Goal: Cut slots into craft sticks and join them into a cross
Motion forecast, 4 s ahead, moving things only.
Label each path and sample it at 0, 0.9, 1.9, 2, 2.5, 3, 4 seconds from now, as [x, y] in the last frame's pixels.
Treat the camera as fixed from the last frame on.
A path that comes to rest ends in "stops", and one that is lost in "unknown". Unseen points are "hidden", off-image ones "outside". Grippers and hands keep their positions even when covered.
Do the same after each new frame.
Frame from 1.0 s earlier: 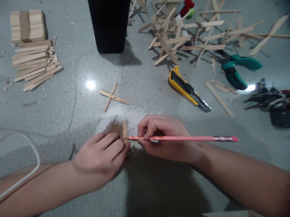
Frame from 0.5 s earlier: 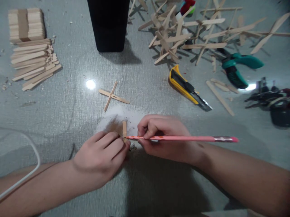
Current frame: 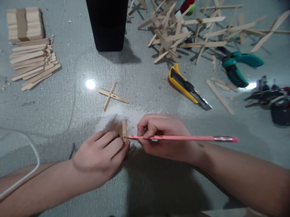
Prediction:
pink pencil with eraser: [182, 138] [182, 137] [183, 137] [187, 137] [186, 141] stops

